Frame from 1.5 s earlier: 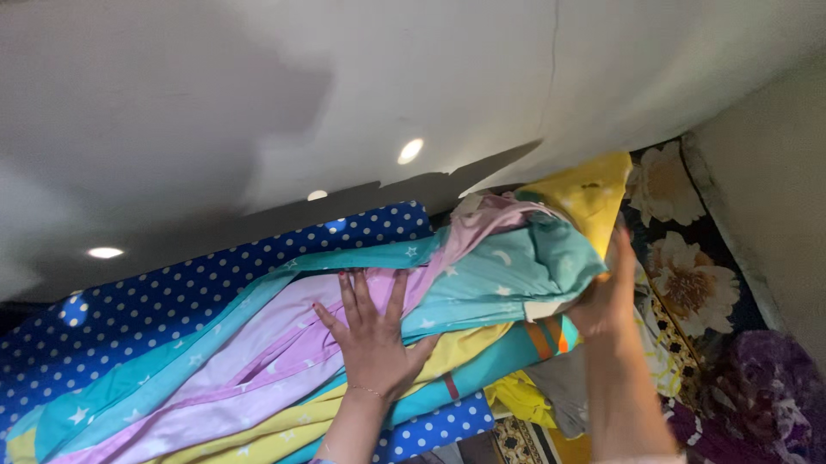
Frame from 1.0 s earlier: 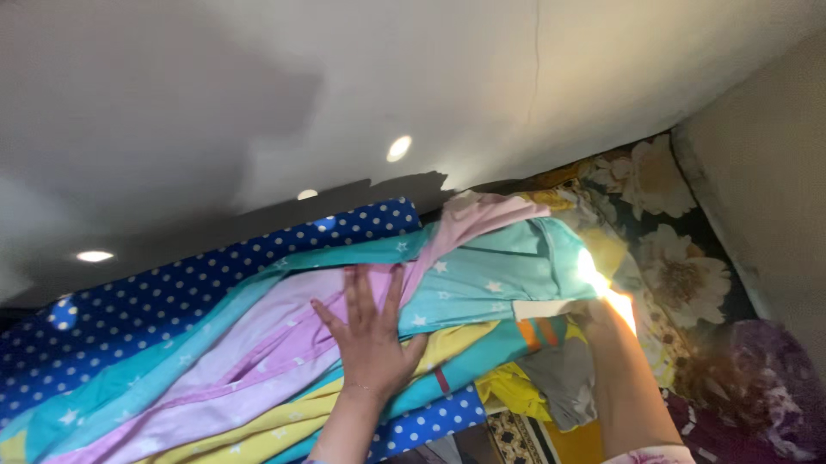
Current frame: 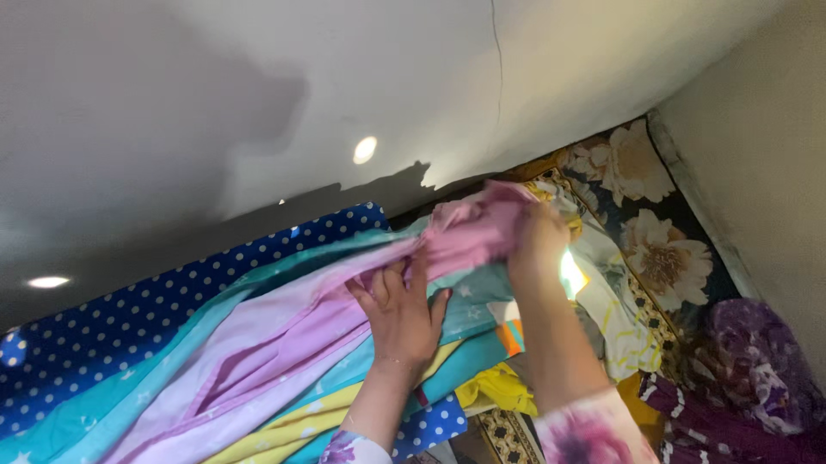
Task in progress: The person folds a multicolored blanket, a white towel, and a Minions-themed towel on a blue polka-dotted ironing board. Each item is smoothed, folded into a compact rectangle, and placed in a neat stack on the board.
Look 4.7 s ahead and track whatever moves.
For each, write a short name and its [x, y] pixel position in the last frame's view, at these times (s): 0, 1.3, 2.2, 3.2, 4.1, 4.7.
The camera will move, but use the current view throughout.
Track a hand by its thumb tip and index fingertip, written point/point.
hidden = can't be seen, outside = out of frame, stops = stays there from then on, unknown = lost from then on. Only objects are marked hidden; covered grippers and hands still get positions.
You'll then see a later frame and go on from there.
multicolored star-and-moon blanket: [303, 338] [325, 320] [374, 285] outside [143, 435] [171, 421]
left hand: [447, 296]/[420, 248] [524, 305]/[492, 246] [594, 317]/[539, 232] outside outside [159, 443]/[81, 400]
right hand: [531, 200]/[530, 195] [504, 300]/[490, 295] [579, 214]/[578, 208] outside outside/[39, 426] [215, 400]/[212, 343]

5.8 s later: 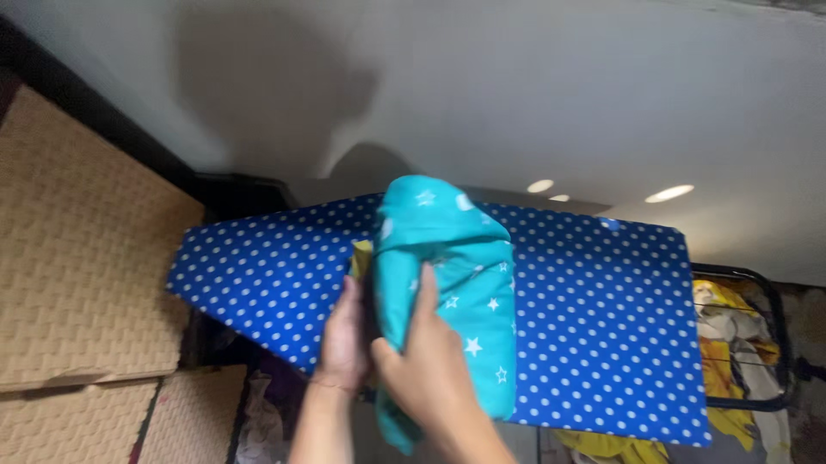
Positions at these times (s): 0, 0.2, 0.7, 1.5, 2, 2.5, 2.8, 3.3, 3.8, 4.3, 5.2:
multicolored star-and-moon blanket: [445, 303] [424, 301] [427, 312] [413, 307] [292, 274] [289, 272] [293, 274] [281, 270] [223, 254] [223, 254] hidden
left hand: [354, 281]/[393, 269] [366, 285]/[329, 248] [351, 273]/[336, 257] [326, 262]/[326, 294] [153, 238]/[157, 250] [146, 239]/[153, 238] [150, 239]/[152, 236] [153, 228]/[133, 209] [329, 227]/[326, 199] outside [751, 408]/[738, 381]
right hand: [380, 342]/[434, 263] [318, 336]/[374, 267] [405, 283]/[426, 240] [428, 300]/[446, 287] [260, 261]/[289, 252] [250, 254]/[295, 231] [238, 259]/[272, 217] [256, 242]/[282, 215] [443, 254]/[431, 232] outside [797, 410]/[784, 395]

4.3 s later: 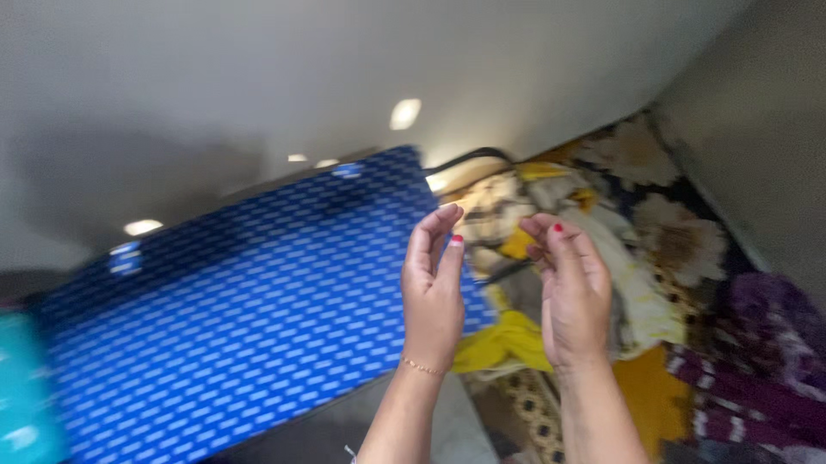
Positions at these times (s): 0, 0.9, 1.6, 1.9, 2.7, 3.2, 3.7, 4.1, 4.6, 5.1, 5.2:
white towel: hidden hidden hidden hidden [473, 259] [532, 282] [472, 288] [439, 292] [418, 304] [506, 272] [534, 275]
gray and white sheet with yellow roses: [568, 271] [568, 271] [541, 262] [537, 258] [530, 253] [577, 217] [563, 233] [558, 224] stops
maroon and green towel: hidden hidden hidden hidden hidden [514, 237] [448, 237] stops
left hand: [455, 238]/[456, 208] [543, 241]/[529, 228] [507, 260]/[495, 254] [532, 284]/[530, 273] [484, 253]/[474, 251] [593, 257]/[564, 235] [551, 284]/[540, 279] [467, 296]/[447, 293] [422, 312]/[412, 325] [547, 282]/[545, 281] [573, 288]/[567, 280]
right hand: [561, 234]/[543, 223] [569, 223]/[560, 219] [507, 228]/[500, 216] [483, 253]/[475, 240] [488, 263]/[487, 246] [551, 230]/[539, 234] [544, 247]/[542, 249] [523, 260]/[517, 255] [510, 265]/[505, 263] [524, 243]/[506, 243] [532, 241]/[518, 244]

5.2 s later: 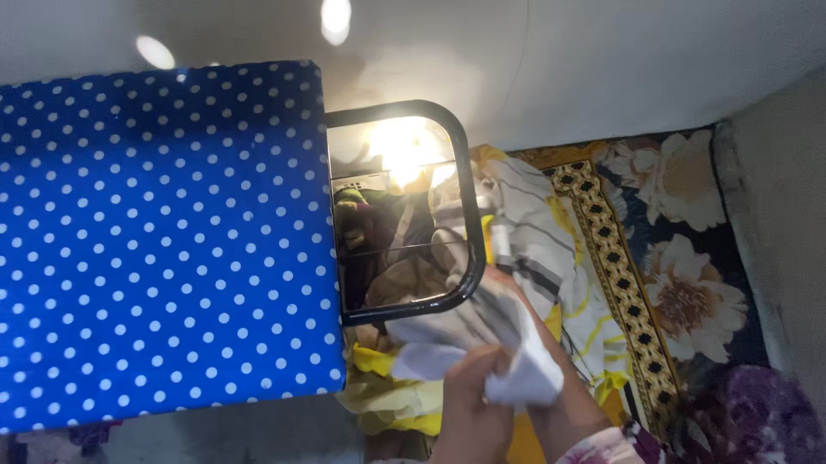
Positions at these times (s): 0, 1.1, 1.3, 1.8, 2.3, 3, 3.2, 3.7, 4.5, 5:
white towel: [465, 329] [650, 290] outside hidden hidden [90, 174] [142, 192] [157, 207] [58, 188] [64, 219]
left hand: [509, 378]/[504, 363] [786, 312]/[716, 246] unknown
right hand: [490, 273]/[471, 267] [718, 391]/[667, 200] [718, 445]/[668, 240] [648, 284]/[639, 213] unknown

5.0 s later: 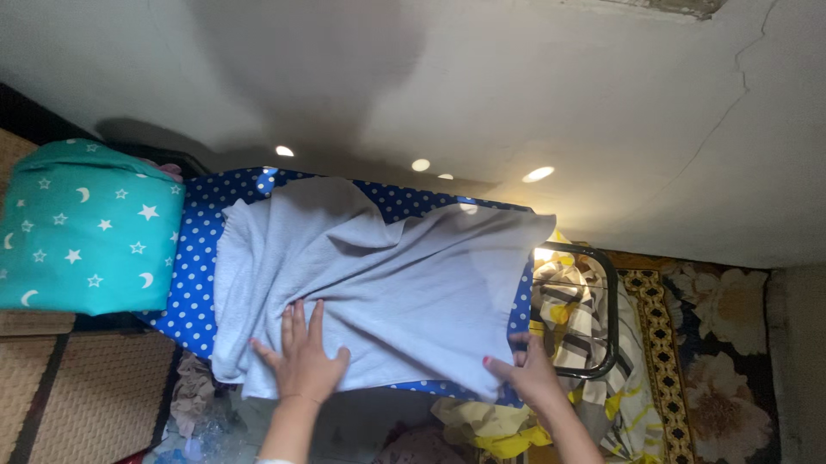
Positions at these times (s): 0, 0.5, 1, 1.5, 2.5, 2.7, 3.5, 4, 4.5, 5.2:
white towel: [377, 290] [371, 287] [362, 288] [407, 295] [328, 270] [340, 275] [334, 266] [349, 249] [351, 270] [417, 247]
left hand: [347, 348]/[317, 305] [483, 400]/[463, 332] [485, 381]/[477, 366] [573, 397]/[564, 382] [287, 331]/[303, 321] [246, 330]/[228, 332] [255, 273]/[231, 256] [326, 278]/[325, 268] [279, 328]/[273, 302] [276, 284]/[284, 260]
right hand: [487, 361]/[513, 339] [494, 321]/[517, 311] [489, 271]/[515, 257] [619, 277]/[615, 246] [308, 318]/[302, 294] [312, 284]/[309, 273] [319, 285]/[306, 271] [314, 273]/[303, 245] [425, 224]/[419, 213] [590, 242]/[602, 235]

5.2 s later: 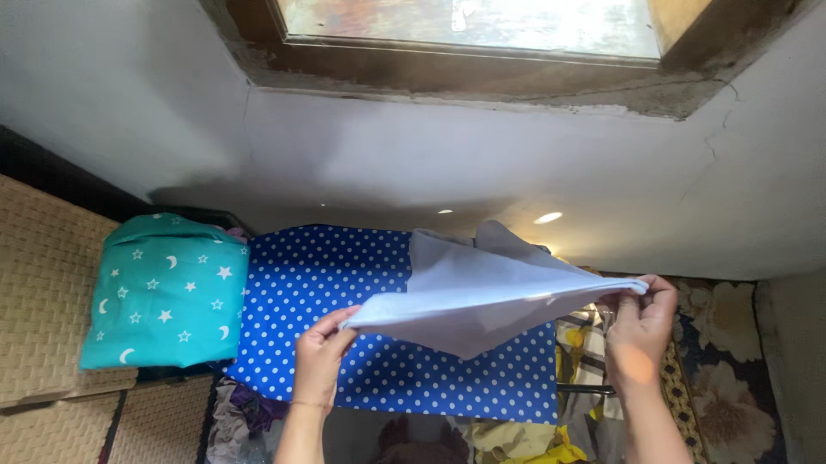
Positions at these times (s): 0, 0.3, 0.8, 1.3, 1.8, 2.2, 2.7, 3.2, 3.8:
white towel: [480, 294] [484, 296] [484, 296] [487, 292] [510, 324] [485, 385] [464, 351] [462, 337] [466, 337]
left hand: [357, 331]/[359, 310] [359, 322]/[364, 308] [350, 310]/[361, 304] [359, 291]/[364, 274] [330, 298]/[341, 286] [344, 290]/[347, 287] [366, 263]/[365, 262] [366, 234]/[367, 232] [363, 286]/[374, 288]
right hand: [626, 285]/[635, 279] [629, 291]/[638, 286] [624, 302]/[628, 297] [632, 305]/[636, 297] [713, 321]/[697, 320] [640, 317]/[630, 318] [562, 283]/[562, 288] [562, 266]/[567, 274] [549, 304]/[569, 303]

